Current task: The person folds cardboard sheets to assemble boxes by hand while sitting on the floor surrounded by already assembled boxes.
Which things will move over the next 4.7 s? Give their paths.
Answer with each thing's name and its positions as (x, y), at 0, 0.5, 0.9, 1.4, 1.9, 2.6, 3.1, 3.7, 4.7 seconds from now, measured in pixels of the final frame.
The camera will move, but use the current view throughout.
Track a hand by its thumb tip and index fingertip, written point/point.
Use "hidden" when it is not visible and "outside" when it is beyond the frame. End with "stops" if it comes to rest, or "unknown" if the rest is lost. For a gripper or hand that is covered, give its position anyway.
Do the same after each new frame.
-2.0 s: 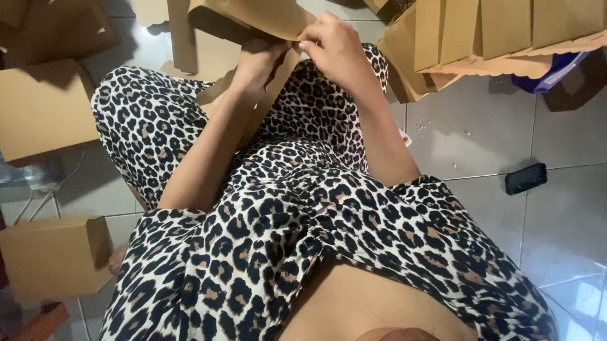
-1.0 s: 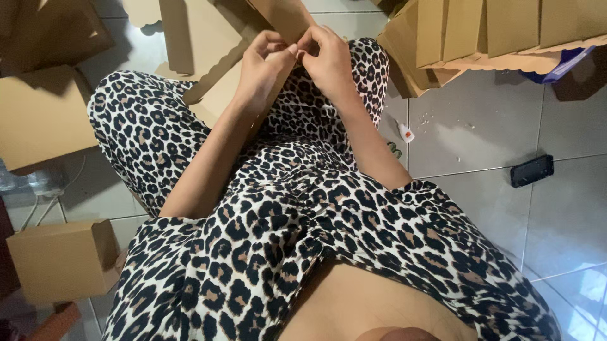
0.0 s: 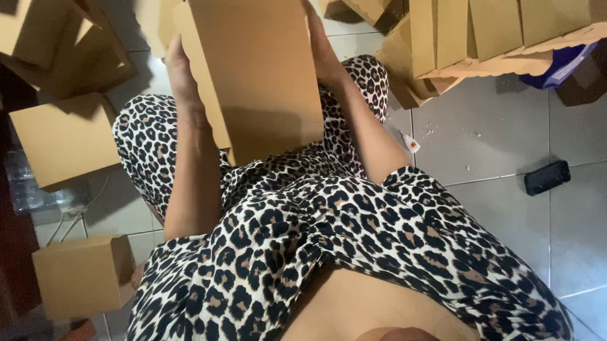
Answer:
brown cardboard box with scalloped lid: (254, 78) (216, 59) (187, 67) (195, 73) (196, 74) (195, 78) (195, 78) (207, 68) (247, 69)
left hand: (189, 32)/(204, 28) (190, 46)/(219, 28) (249, 56)/(257, 52) (250, 65)/(256, 59) (236, 75)/(246, 59) (253, 70)/(253, 60) (256, 75)/(256, 62) (198, 41)/(212, 42) (244, 48)/(250, 42)
right hand: (281, 54)/outside (290, 35)/(293, 8) (280, 65)/(272, 20) (260, 67)/(272, 50) (269, 65)/(271, 60) (263, 63)/(266, 60) (263, 65)/(266, 61) (271, 108)/(279, 52) (276, 67)/(273, 53)

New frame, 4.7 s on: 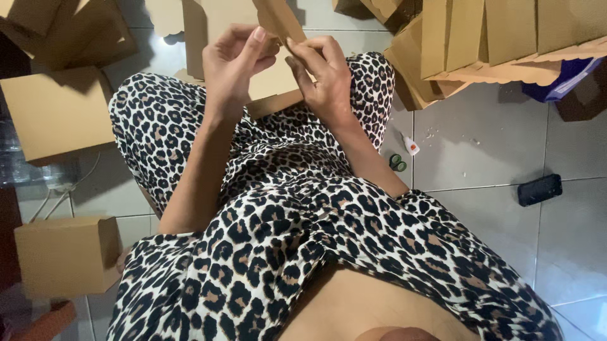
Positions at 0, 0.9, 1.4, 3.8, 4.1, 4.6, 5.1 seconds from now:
brown cardboard box with scalloped lid: (261, 57) (262, 58) (262, 58) (267, 34) (252, 34) (249, 45) (246, 54)
left hand: (260, 34)/(266, 29) (265, 56)/(261, 49) (265, 58)/(263, 47) (287, 85)/(289, 72) (258, 66)/(260, 36) (278, 77)/(268, 46) (272, 79)/(270, 70)
right hand: (291, 57)/(290, 41) (279, 52)/(280, 45) (280, 51)/(280, 45) (291, 9)/(295, 4) (281, 86)/(264, 43) (267, 69)/(275, 55) (281, 74)/(287, 74)

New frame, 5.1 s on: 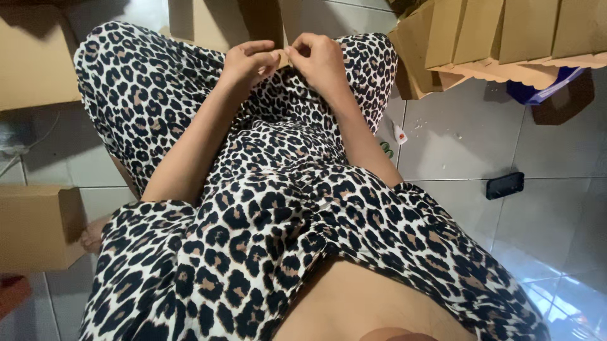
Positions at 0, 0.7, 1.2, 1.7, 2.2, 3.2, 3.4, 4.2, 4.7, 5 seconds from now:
brown cardboard box with scalloped lid: (249, 21) (250, 24) (250, 20) (251, 17) (251, 17) (280, 3) (282, 13) (273, 68) (276, 82) (278, 81)
left hand: (274, 53)/(271, 43) (276, 53)/(270, 38) (276, 49)/(268, 35) (285, 49)/(282, 49) (277, 45)/(284, 44) outside outside (224, 6)/(250, 0) (235, 5)/(237, 10) (241, 4)/(263, 8)
right hand: (286, 49)/(292, 49) (280, 41)/(287, 47) (278, 40)/(288, 44) (287, 44)/(295, 46) (287, 42)/(295, 44) outside outside (357, 6)/outside (275, 28)/(272, 21) (274, 36)/(266, 26)

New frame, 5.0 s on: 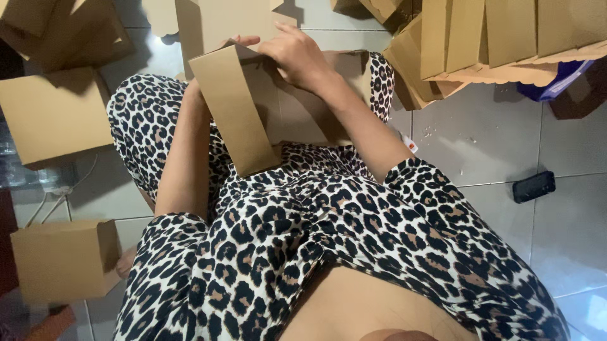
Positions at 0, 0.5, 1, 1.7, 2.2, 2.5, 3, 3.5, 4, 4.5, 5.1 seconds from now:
brown cardboard box with scalloped lid: (275, 102) (279, 103) (284, 100) (275, 94) (265, 103) (256, 77) (263, 70) (259, 72) (252, 75) (266, 61) (260, 65)
left hand: (234, 38)/(256, 39) (237, 37)/(257, 37) (201, 45)/(238, 44) (232, 58)/(236, 55) (234, 55)/(240, 60) (225, 29)/(233, 40) (262, 49)/(258, 58) (200, 22)/(163, 3) (213, 19)/(213, 26) (267, 49)/(256, 24) (259, 43)/(246, 28)
right hand: (267, 62)/(258, 55) (264, 52)/(267, 53) (331, 54)/(351, 6) (303, 32)/(307, 21) (270, 84)/(261, 36) (276, 76)/(260, 28) (280, 86)/(271, 34) (288, 93)/(292, 70) (287, 102)/(273, 60) (277, 59)/(277, 18) (279, 40)/(277, 20)

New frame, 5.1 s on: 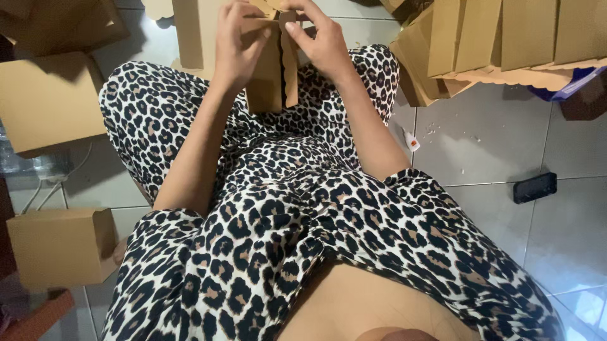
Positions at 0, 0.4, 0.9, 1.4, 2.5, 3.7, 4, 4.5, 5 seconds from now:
brown cardboard box with scalloped lid: (267, 52) (264, 51) (234, 32) (252, 40) (255, 67) (266, 39) (244, 41) (86, 71) (36, 102)
left hand: (268, 29)/(255, 12) (245, 18)/outside (231, 19)/outside unknown
right hand: (289, 26)/(288, 6) (272, 36)/(279, 0) (247, 59)/(264, 5) (280, 43)/outside (270, 72)/(273, 7) (289, 52)/(326, 21) (270, 47)/(290, 7) (124, 42)/(118, 12) (214, 48)/(206, 30)

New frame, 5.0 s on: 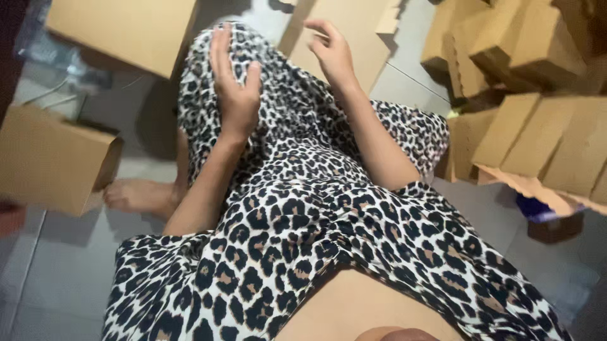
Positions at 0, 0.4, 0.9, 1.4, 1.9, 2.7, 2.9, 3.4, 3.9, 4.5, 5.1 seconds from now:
flat die-cut cardboard sheet: (351, 38) (351, 38) (360, 32) (427, 33) (472, 40) (518, 53) (505, 58) (438, 66) (399, 28) outside outside
left hand: (254, 64)/(222, 27) (328, 78)/(334, 48) (324, 88)/(335, 62) (332, 86)/(338, 54) (363, 58)/(362, 56) (370, 78)/(364, 75) (370, 64)/(372, 58) (366, 61)/(363, 58) (316, 21)/(332, 10) (334, 47)/(364, 13) outside
right hand: (312, 45)/(312, 26) (357, 68)/(362, 67) (347, 59)/(347, 65) (421, 16)/(409, 9) (409, 44)/(406, 46) (401, 61)/(419, 37) (401, 59)/(415, 32) (380, 52)/(403, 35) (402, 22)/(423, 5) (410, 6)/(401, 21) outside

